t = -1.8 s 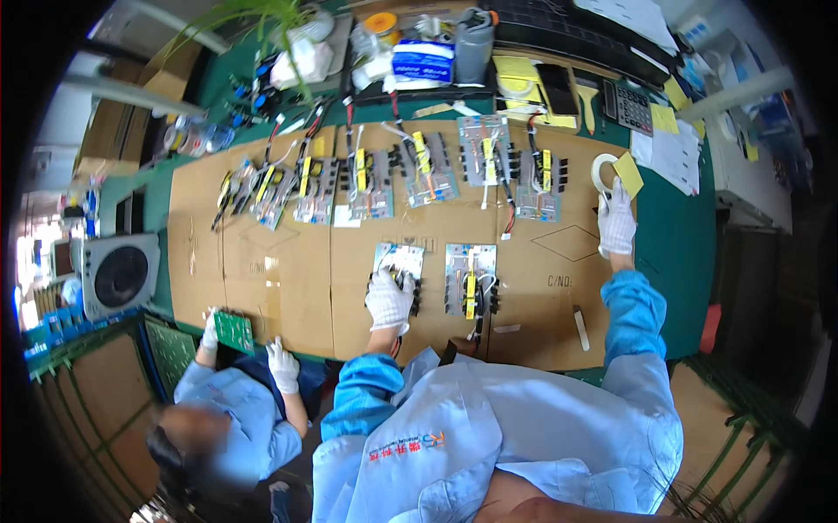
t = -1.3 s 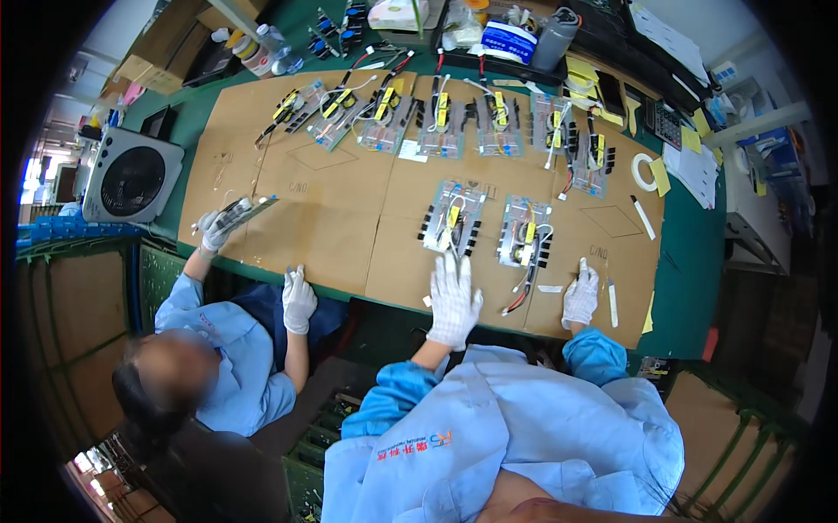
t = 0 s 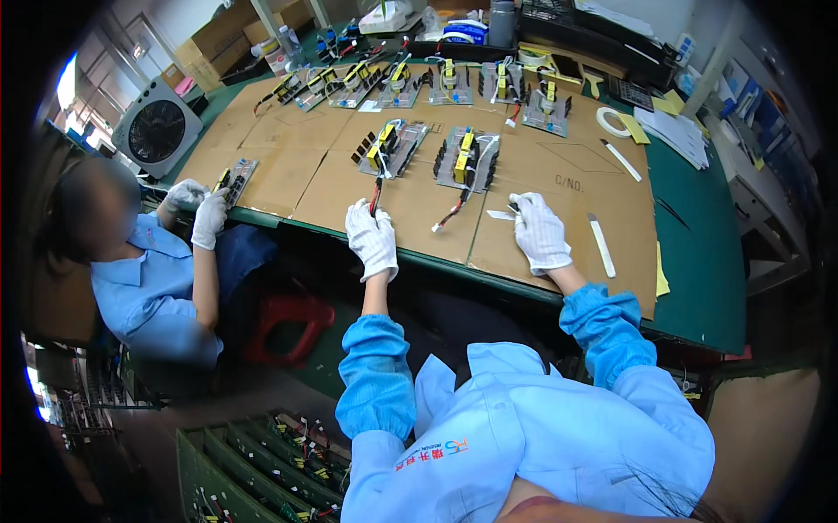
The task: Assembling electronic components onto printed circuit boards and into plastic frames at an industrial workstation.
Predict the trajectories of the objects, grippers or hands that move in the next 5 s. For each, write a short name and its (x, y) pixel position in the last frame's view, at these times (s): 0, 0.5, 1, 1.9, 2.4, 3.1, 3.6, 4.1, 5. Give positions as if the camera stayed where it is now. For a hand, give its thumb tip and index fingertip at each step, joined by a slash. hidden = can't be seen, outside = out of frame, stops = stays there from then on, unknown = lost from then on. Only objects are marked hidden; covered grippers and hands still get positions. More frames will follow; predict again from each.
blade tool with white wrapped handle: (515, 207) (495, 217) (489, 217) (488, 219) (493, 218) (499, 219) (503, 215) (497, 213) (495, 213)
left hand: (380, 214)/(368, 203) (380, 222)/(367, 208) (371, 232)/(362, 216) (370, 236)/(361, 218) (347, 186)/(333, 178) (360, 67)/(343, 46) (347, 84)/(331, 63) (351, 86)/(334, 61) (374, 98)/(355, 76)
right hand: (522, 218)/(517, 202) (507, 223)/(508, 215) (496, 222)/(500, 213) (496, 224)/(496, 212) (501, 224)/(496, 209) (504, 225)/(501, 210) (504, 219)/(502, 207) stops

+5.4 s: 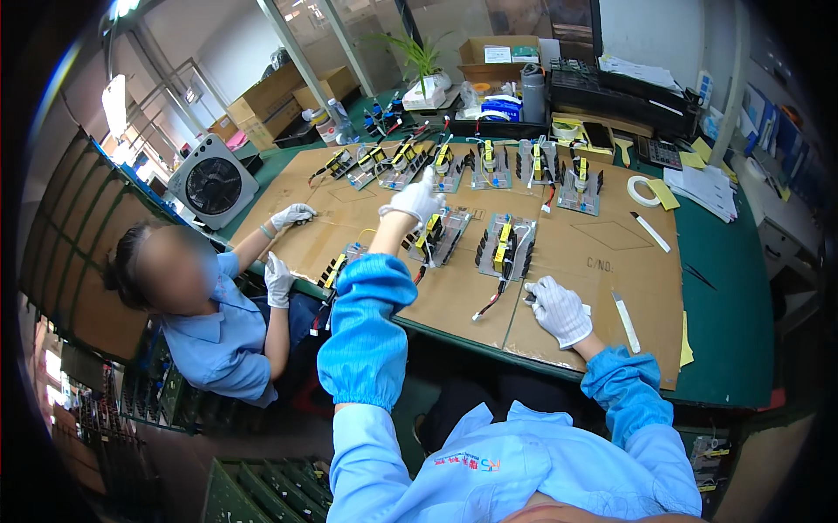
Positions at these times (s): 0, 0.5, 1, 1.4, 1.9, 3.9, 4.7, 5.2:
circuit board with yellow transformers and wires: (505, 247) (505, 247) (505, 247) (505, 247) (506, 248) (553, 298) (548, 327) (546, 341)
blade tool with white wrapped handle: (529, 298) (594, 313) hidden hidden hidden hidden (596, 282) (595, 284)
left hand: (442, 199)/(426, 170) (487, 298)/(481, 275) (485, 303)/(484, 294) (477, 309)/(480, 302) (540, 313)/(538, 312) (522, 273)/(528, 268) (517, 345)/(521, 339) (503, 353)/(495, 310)
right hand: (538, 302)/(534, 289) (595, 319)/(597, 296) (609, 278)/(610, 261) (525, 314)/(522, 294) (547, 288)/(545, 274) (622, 272)/(607, 271) (595, 282)/(581, 296) (595, 286)/(578, 296)

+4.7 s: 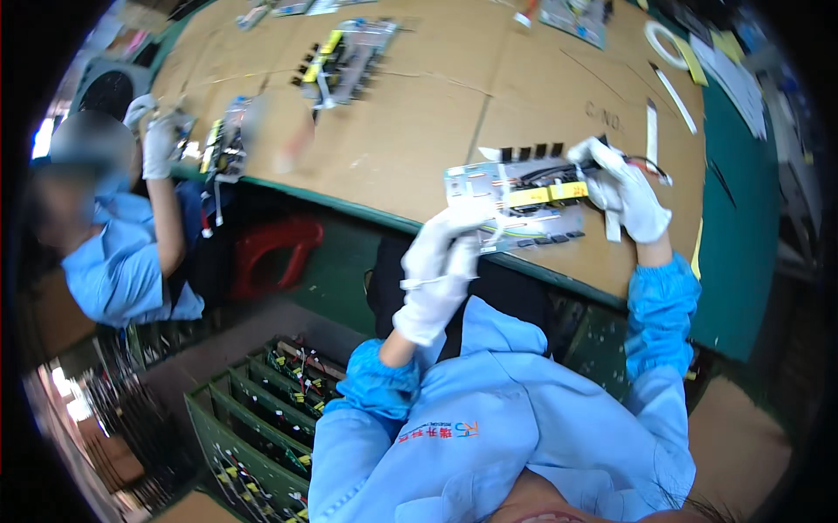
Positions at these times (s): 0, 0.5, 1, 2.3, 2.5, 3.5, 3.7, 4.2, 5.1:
circuit board with yellow transformers and wires: (521, 200) (516, 215) (524, 207) (523, 208) (523, 208) (517, 178) (517, 144) (506, 130) (511, 137)
blade tool with white wrapped handle: (604, 148) (603, 151) (604, 148) (603, 148) (603, 149) (623, 147) hidden hidden (533, 218)
left hand: (471, 234)/(477, 221) (443, 270)/(433, 178) (460, 237)/(469, 224) (475, 238)/(471, 207) (473, 228)/(472, 212) (437, 151)/(473, 149) (442, 115)/(475, 119) (420, 94)/(446, 90) (422, 105)/(452, 120)
right hand: (602, 148)/(577, 161) (604, 155)/(571, 160) (597, 152)/(570, 160) (596, 152)/(570, 158) (593, 154)/(567, 164) (612, 156)/(588, 151) (629, 165)/(618, 158) (535, 263)/(533, 228) (543, 221)/(551, 183)

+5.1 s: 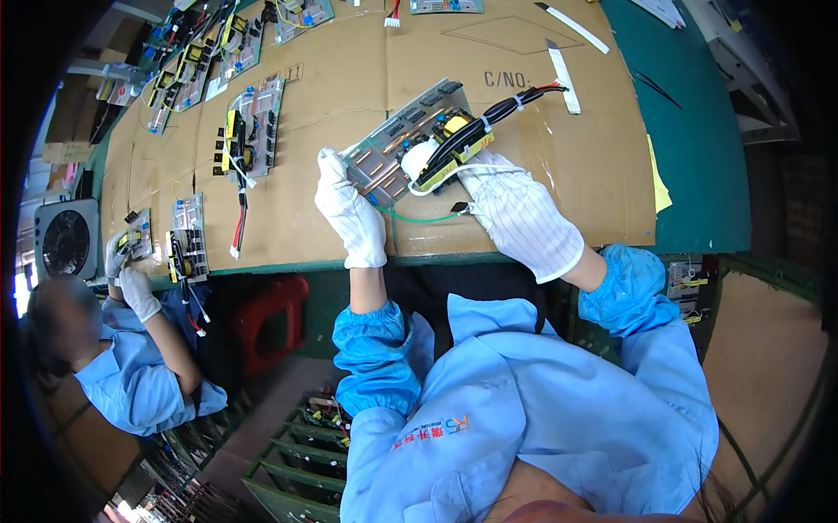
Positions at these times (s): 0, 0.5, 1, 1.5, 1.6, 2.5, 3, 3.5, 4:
circuit board with yellow transformers and wires: (416, 144) (406, 141) (471, 153) (441, 183) (443, 179) (464, 162) (464, 167) (457, 156) (457, 160)
blade tool with white wrapped handle: (469, 209) hidden hidden hidden hidden (542, 229) (523, 284) (557, 210) (506, 229)
left hand: (322, 155)/(358, 153) (309, 152)/(328, 137) (382, 210)/(408, 199) (378, 286)/(338, 177) (342, 204)/(362, 135) (321, 199)/(375, 145) (378, 161)/(391, 145) (370, 147)/(389, 134) (390, 179)/(403, 161)
right hand: (481, 208)/(472, 169) (487, 263)/(467, 231) (509, 166)/(518, 131) (466, 157)/(449, 141) (454, 150)/(443, 129) (474, 253)/(453, 224) (520, 266)/(489, 239) (566, 220)/(560, 192) (522, 240)/(514, 216)

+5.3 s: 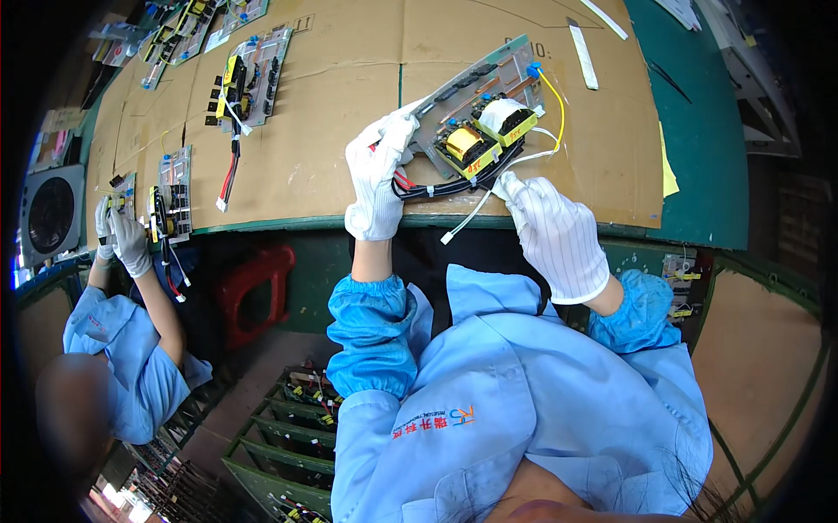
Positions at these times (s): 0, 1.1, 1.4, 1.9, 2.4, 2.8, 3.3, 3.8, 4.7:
blade tool with white wrapped handle: (501, 190) (495, 190) (496, 192) (497, 187) (494, 193) (497, 226) (475, 238) (500, 191) (479, 227)
left hand: (409, 129)/(414, 107) (397, 131)/(404, 112) (400, 124)/(408, 107) (399, 134)/(408, 118) (402, 125)/(406, 106) (406, 144)/(404, 115) (403, 139)/(403, 116) (405, 156)/(401, 119) (403, 155)/(394, 120)
right hand: (520, 211)/(517, 190) (516, 211)/(506, 182) (515, 210)/(512, 190) (517, 206)/(507, 178) (520, 213)/(505, 182) (506, 235)/(503, 208) (489, 244)/(480, 207) (501, 202)/(507, 172) (478, 246)/(505, 228)

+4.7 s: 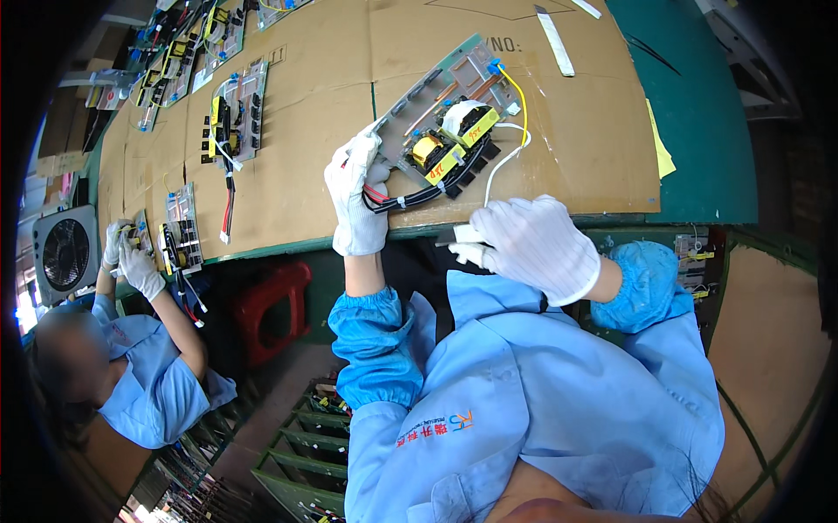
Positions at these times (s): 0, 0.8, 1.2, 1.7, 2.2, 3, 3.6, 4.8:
circuit board with yellow transformers and wires: (445, 123) (441, 122) (441, 121) (440, 125) (445, 140) (434, 147) (440, 143) (445, 152)
blade tool with white wrapped handle: (466, 234) (497, 215) (553, 167) (623, 108) (520, 61) (517, 66) (518, 66) (519, 74)
left hand: (386, 171)/(372, 139) (372, 162)/(372, 141) (379, 172)/(366, 140) (375, 164)/(371, 143) (335, 154)/(353, 142) (311, 160)/(316, 137) (308, 148)/(320, 130) (315, 158)/(329, 140)
right hand: (467, 252)/(491, 232) (493, 214)/(475, 176) (483, 250)/(474, 235) (596, 130)/(554, 125) (510, 85)/(504, 87) (511, 84)/(513, 111) (518, 83)/(499, 99) (508, 92)/(482, 100)

